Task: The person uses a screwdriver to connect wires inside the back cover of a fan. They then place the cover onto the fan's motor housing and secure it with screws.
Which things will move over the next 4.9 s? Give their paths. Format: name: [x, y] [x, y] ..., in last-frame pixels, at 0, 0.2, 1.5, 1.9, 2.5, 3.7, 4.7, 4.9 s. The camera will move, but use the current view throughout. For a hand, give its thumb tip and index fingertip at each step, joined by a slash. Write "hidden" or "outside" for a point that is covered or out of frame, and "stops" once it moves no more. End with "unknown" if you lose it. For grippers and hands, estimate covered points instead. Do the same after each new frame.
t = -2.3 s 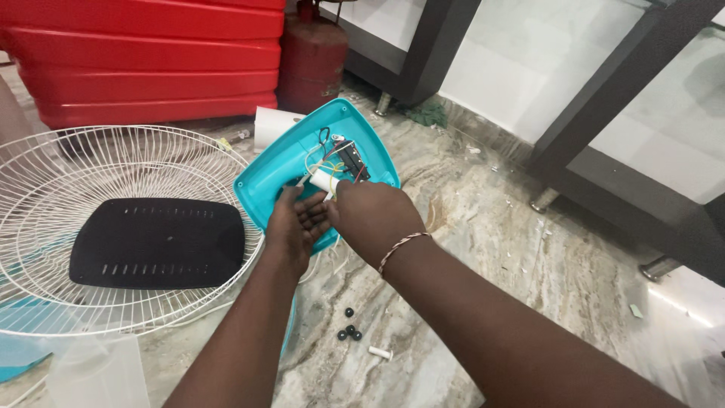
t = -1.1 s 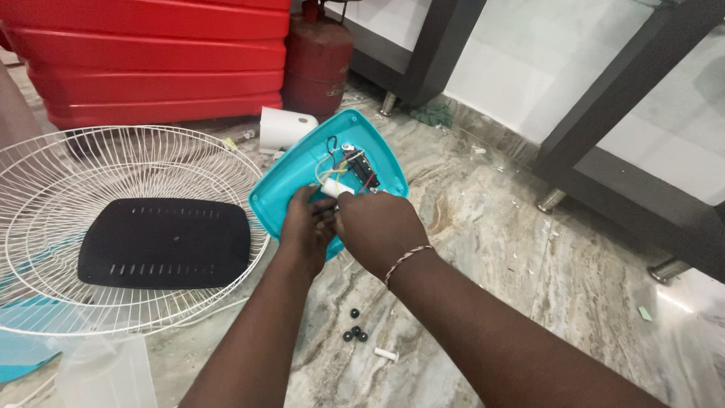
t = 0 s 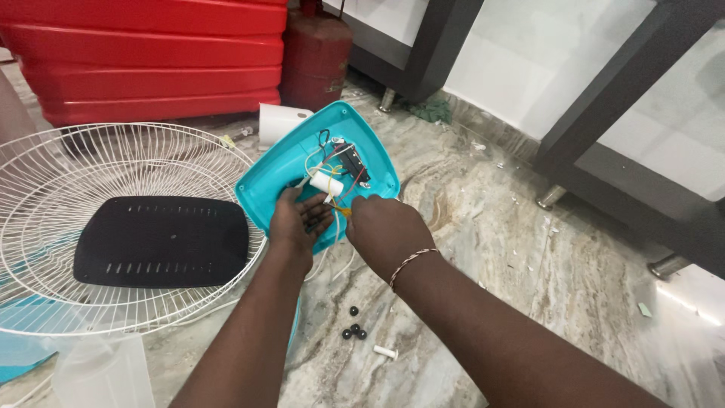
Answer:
teal fan base with attached motor: [318, 173] [320, 175] [320, 184] [316, 194] [310, 212] [331, 222] stops
yellow screwdriver: [343, 211] [341, 211] hidden hidden [349, 214] [402, 198] [390, 190] [388, 189]
left hand: [295, 188]/[325, 198] [296, 188]/[327, 200] [297, 196]/[326, 206] [295, 201]/[322, 212] [298, 215]/[311, 226] [278, 212]/[270, 217] [319, 225]/[303, 186] [308, 223]/[298, 176]
right hand: [355, 221]/[364, 220] [354, 224]/[364, 208] [338, 220]/[352, 210] [334, 223]/[353, 229] [341, 223]/[354, 213] [394, 228]/[394, 211] [364, 221]/[380, 198] [364, 222]/[379, 198]

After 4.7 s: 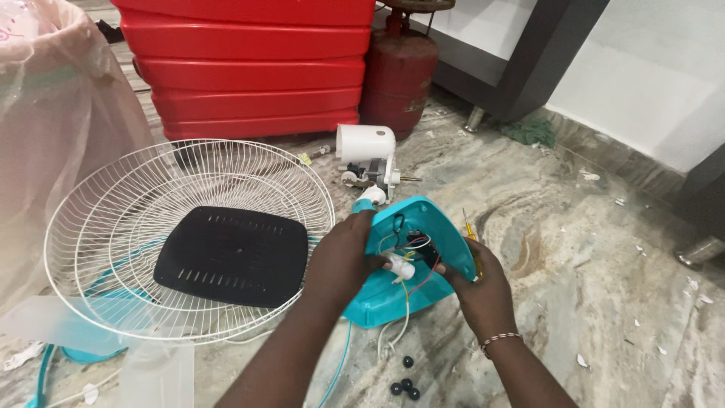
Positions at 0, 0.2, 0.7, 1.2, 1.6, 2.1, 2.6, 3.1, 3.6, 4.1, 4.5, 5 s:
teal fan base with attached motor: [408, 261] [405, 258] [405, 259] [405, 260] [398, 253] [382, 254] [382, 254] [391, 250] [407, 240] [421, 220] [417, 218] [423, 213]
yellow screwdriver: [471, 239] [469, 237] [466, 239] [464, 242] [455, 286] [445, 329] [440, 331] [439, 346] [439, 368] stops
white power cord: [387, 346] [387, 346] [387, 346] [387, 346] [387, 346] [387, 346] [387, 346] [377, 351] [364, 322] [347, 283] [361, 297] [379, 288]
left hand: [384, 266]/[372, 222] [373, 263]/[367, 211] [389, 266]/[368, 218] [381, 272]/[365, 218] [352, 271]/[332, 217] [276, 305]/[264, 294] [245, 275]/[181, 288] [339, 281]/[310, 254] [334, 247]/[323, 257] [346, 227]/[329, 244] [341, 220]/[326, 243] [349, 219]/[331, 243]
right hand: [437, 267]/[460, 241] [437, 268]/[458, 240] [440, 269]/[457, 242] [441, 272]/[453, 247] [443, 297]/[448, 273] [452, 352]/[442, 333] [445, 336]/[442, 329] [402, 343]/[389, 325] [365, 340]/[359, 322] [333, 331]/[344, 279] [360, 295]/[348, 297] [371, 289]/[383, 294]

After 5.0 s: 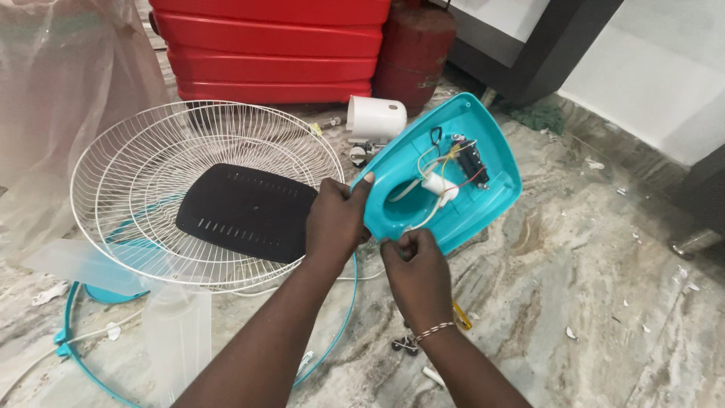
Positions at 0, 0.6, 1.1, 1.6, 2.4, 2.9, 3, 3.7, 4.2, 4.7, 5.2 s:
teal fan base with attached motor: [439, 178] [439, 172] [445, 163] [450, 153] [460, 129] [452, 128] [455, 126] [456, 130] [459, 136] stops
white power cord: [408, 231] [389, 225] [392, 220] [397, 187] [401, 182] [422, 161] [424, 155] [415, 156] [421, 163] [391, 195] [395, 205]
left hand: [371, 176]/[350, 200] [366, 171]/[351, 192] [373, 167]/[358, 192] [387, 170]/[371, 162] [375, 195]/[381, 184] [404, 170]/[403, 173] [403, 173]/[404, 172] [392, 180]/[398, 167] [398, 190]/[402, 179] [398, 191]/[402, 180] [269, 214]/[203, 223]
right hand: [385, 247]/[397, 253] [384, 256]/[395, 228] [384, 252]/[382, 232] [399, 231]/[396, 196] [409, 204]/[414, 174] [402, 200]/[398, 159] [402, 199]/[395, 156] [386, 225]/[386, 146] [389, 206]/[394, 150] [400, 206]/[397, 154] [399, 214]/[398, 171]

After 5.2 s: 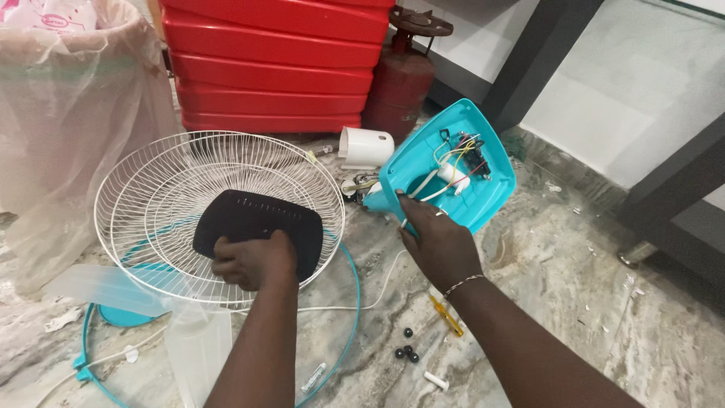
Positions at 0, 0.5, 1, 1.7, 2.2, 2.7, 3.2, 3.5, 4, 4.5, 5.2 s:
teal fan base with attached motor: [449, 169] [435, 183] [427, 201] [408, 271] [407, 270] [415, 297] [371, 319] [335, 290] [382, 224] [400, 209] [402, 198]
black vented cover plate: [259, 232] [264, 231] [241, 173] [271, 184] [283, 202] [378, 207] [428, 254] [423, 269] [458, 248] [484, 246] [421, 206]
white power cord: [404, 223] [407, 215] [401, 225] [391, 288] [362, 314] [369, 325] [369, 325] [363, 301] [355, 270] [355, 240] [331, 244]
left hand: [278, 237]/[217, 247] [264, 243]/[210, 265] [224, 192]/[220, 194] [245, 199]/[243, 201] [258, 215]/[253, 215] [340, 250]/[333, 236] [350, 326]/[312, 315] [351, 321]/[331, 289] [349, 262]/[337, 248] [349, 238]/[331, 222] [359, 229]/[330, 209]
right hand: [400, 233]/[399, 197] [386, 250]/[380, 218] [377, 267]/[367, 237] [354, 325]/[350, 299] [364, 335]/[359, 296] [441, 282]/[433, 258] [482, 270]/[469, 256] [479, 270]/[466, 257] [510, 259]/[495, 245] [529, 262]/[525, 244] [474, 201]/[477, 174]

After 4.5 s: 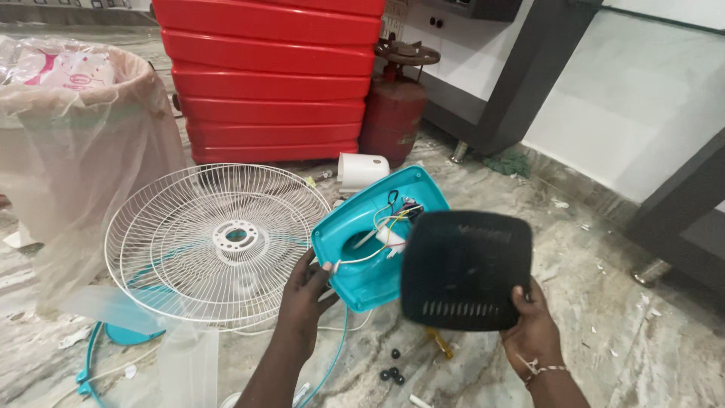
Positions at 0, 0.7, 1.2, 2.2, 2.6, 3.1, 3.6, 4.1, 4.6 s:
teal fan base with attached motor: [379, 236] [379, 225] [383, 229] [382, 229] [381, 228] [383, 229] [387, 229] [365, 231] [362, 231]
black vented cover plate: [467, 270] [394, 235] [392, 236] [390, 236] [387, 235] [392, 237] [392, 234] [366, 232] [362, 232]
white power cord: [336, 266] [318, 269] [355, 326] stops
left hand: [330, 264]/[319, 247] [336, 256]/[316, 236] [336, 259]/[320, 236] [338, 262]/[319, 238] [332, 257]/[320, 240] [345, 266]/[322, 239] [343, 259]/[328, 237] [314, 254]/[311, 241] [308, 253]/[304, 241]
right hand: [516, 286]/[514, 267] [450, 227]/[456, 199] [447, 224]/[454, 197] [444, 231]/[458, 210] [443, 232]/[455, 208] [453, 232]/[462, 213] [453, 225]/[455, 211] [438, 227]/[434, 209] [420, 246]/[427, 214]

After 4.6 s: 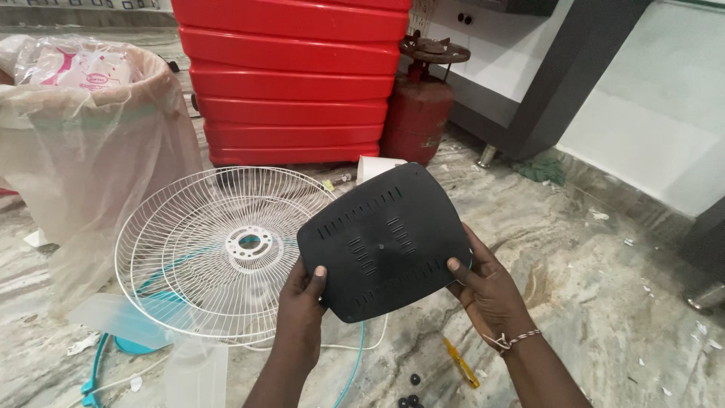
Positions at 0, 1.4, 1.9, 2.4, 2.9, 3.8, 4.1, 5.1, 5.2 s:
teal fan base with attached motor: [383, 243] [395, 258] [413, 256] [408, 257] [430, 254] [419, 251] stops
black vented cover plate: [383, 244] [395, 262] [414, 262] [417, 271] [435, 261] [421, 254] [422, 250] stops
left hand: [324, 266]/[320, 251] [324, 260]/[318, 244] [346, 255]/[339, 242] [372, 263]/[360, 246] [375, 253]/[364, 235] [343, 249]/[348, 232] [343, 247]/[347, 231] [349, 248]/[350, 232] [350, 247]/[350, 231]
right hand: [448, 262]/[455, 225] [462, 232]/[457, 226] [487, 228]/[480, 225] [426, 218]/[427, 198] [384, 220]/[378, 216] [352, 225]/[352, 221] [357, 233]/[346, 203] [414, 402]/[409, 399] [418, 403]/[415, 405]

